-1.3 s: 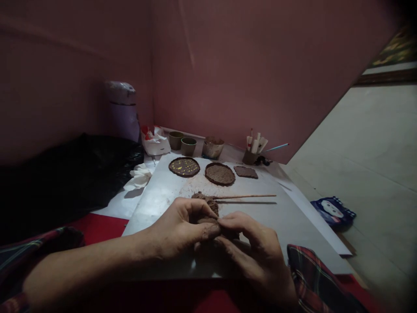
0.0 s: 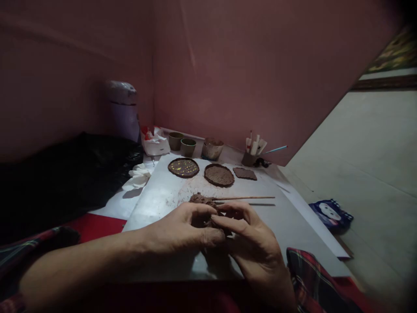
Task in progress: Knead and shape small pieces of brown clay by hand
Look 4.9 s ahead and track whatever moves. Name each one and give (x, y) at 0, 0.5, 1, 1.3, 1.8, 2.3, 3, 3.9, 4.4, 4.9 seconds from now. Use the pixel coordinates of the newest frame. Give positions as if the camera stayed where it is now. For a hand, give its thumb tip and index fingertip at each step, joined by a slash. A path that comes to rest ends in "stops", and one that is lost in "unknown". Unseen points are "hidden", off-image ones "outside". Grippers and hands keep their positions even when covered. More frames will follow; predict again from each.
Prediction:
small lump of brown clay: (214, 227) (214, 225) (213, 228) (221, 220) (220, 218) (218, 220) (218, 222) (219, 226) (219, 220) (216, 221)
left hand: (229, 236)/(233, 233) (222, 240)/(230, 216) (222, 233)/(218, 228) (225, 219)/(231, 215) (225, 233)/(230, 216) (223, 224)/(231, 215) (219, 217)/(225, 221) (223, 219)/(221, 225) (223, 236)/(230, 213) (221, 221)/(224, 221)
right hand: (221, 238)/(215, 219) (224, 234)/(220, 212) (222, 237)/(219, 229) (229, 222)/(224, 216) (231, 216)/(225, 207) (220, 226)/(217, 209) (221, 228)/(217, 223) (223, 233)/(217, 224) (229, 219)/(222, 210) (221, 230)/(218, 214)

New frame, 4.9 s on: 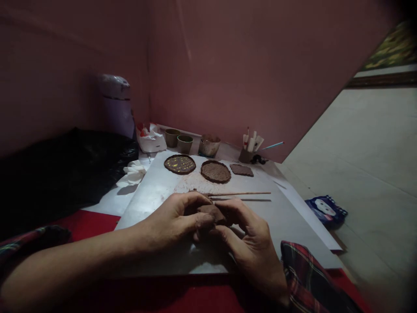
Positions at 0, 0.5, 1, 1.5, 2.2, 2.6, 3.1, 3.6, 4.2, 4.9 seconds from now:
left hand: (214, 216)/(218, 216) (214, 215)/(222, 207) (213, 215)/(220, 207) (214, 215)/(222, 201) (214, 218)/(221, 205) (214, 218)/(221, 210) (215, 231)/(222, 207) (215, 222)/(218, 215) (221, 223)/(219, 212) (216, 215)/(213, 204)
right hand: (215, 225)/(212, 209) (222, 218)/(214, 207) (218, 223)/(217, 201) (222, 218)/(215, 207) (223, 214)/(216, 207) (222, 217)/(215, 208) (224, 213)/(216, 208) (220, 227)/(214, 213) (221, 228)/(214, 203) (233, 212)/(222, 197)

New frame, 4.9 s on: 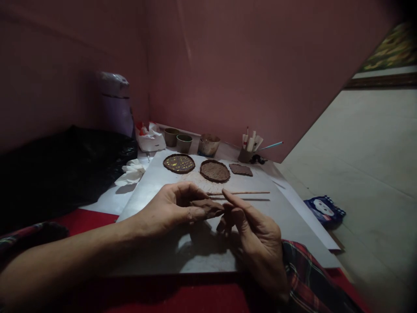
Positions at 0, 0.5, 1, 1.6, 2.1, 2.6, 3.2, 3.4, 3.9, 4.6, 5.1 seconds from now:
small lump of brown clay: (208, 209) (209, 210) (208, 214) (211, 208) (214, 214) (208, 212) (212, 215) stops
left hand: (214, 213)/(211, 202) (214, 220)/(215, 198) (215, 220)/(218, 205) (215, 221)/(218, 197) (217, 210)/(218, 214) (212, 230)/(222, 209) (213, 223)/(223, 207) (215, 222)/(220, 214) (218, 219)/(222, 208) (214, 219)/(220, 208) (215, 219)/(217, 209)
right hand: (231, 210)/(221, 195) (222, 213)/(217, 209) (216, 223)/(214, 205) (222, 217)/(221, 207) (215, 225)/(214, 205) (221, 222)/(218, 212) (216, 222)/(215, 202) (216, 225)/(213, 214) (221, 223)/(217, 209) (216, 224)/(214, 212) (214, 228)/(215, 207)

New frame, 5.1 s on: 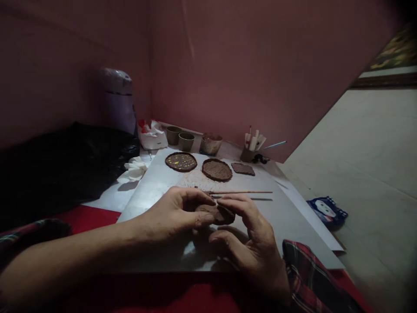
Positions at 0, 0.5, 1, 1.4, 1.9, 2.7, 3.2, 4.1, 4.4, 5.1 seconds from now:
small lump of brown clay: (216, 215) (213, 213) (216, 214) (210, 215) (210, 222) (211, 213) (215, 215) (216, 214) (215, 216) (215, 220)
left hand: (219, 218)/(220, 209) (218, 216)/(223, 203) (220, 218)/(220, 209) (219, 215)/(218, 206) (217, 223)/(212, 221) (219, 229)/(224, 208) (218, 239)/(227, 226) (217, 228)/(229, 201) (216, 231)/(228, 202) (215, 227)/(226, 209)
right hand: (218, 228)/(219, 206) (221, 221)/(219, 211) (217, 228)/(219, 208) (219, 227)/(217, 211) (214, 234)/(213, 225) (236, 200)/(236, 187) (221, 221)/(219, 205) (215, 229)/(216, 200) (215, 228)/(216, 201) (215, 230)/(217, 210)

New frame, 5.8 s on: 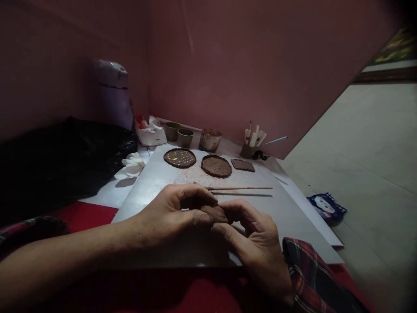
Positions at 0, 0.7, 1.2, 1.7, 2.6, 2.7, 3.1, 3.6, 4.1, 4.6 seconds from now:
left hand: (217, 218)/(222, 209) (218, 227)/(227, 206) (216, 226)/(223, 214) (215, 220)/(224, 214) (218, 210)/(223, 211) (222, 219)/(225, 213) (218, 219)/(224, 212) (214, 220)/(221, 216) (218, 217)/(215, 222) (218, 219)/(219, 217)
right hand: (215, 225)/(214, 215) (219, 216)/(215, 208) (213, 219)/(211, 218) (216, 215)/(213, 217) (213, 231)/(211, 204) (214, 229)/(212, 202) (210, 235)/(211, 202) (215, 229)/(210, 204) (216, 230)/(208, 210) (218, 225)/(209, 205)

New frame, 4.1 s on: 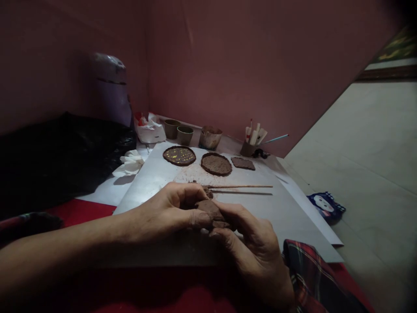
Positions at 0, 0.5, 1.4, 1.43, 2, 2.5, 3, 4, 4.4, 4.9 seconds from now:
left hand: (217, 215)/(214, 220) (217, 217)/(218, 215) (218, 216)/(224, 213) (218, 216)/(224, 213) (217, 214)/(222, 215) (212, 208)/(223, 213) (212, 206)/(221, 215) (219, 205)/(217, 216) (213, 211)/(217, 218) (218, 208)/(219, 216)
right hand: (216, 229)/(208, 208) (217, 224)/(209, 203) (223, 219)/(214, 201) (223, 219)/(214, 201) (222, 221)/(213, 202) (218, 223)/(211, 203) (217, 225)/(209, 204) (215, 229)/(209, 202) (213, 231)/(209, 206) (214, 233)/(209, 205)

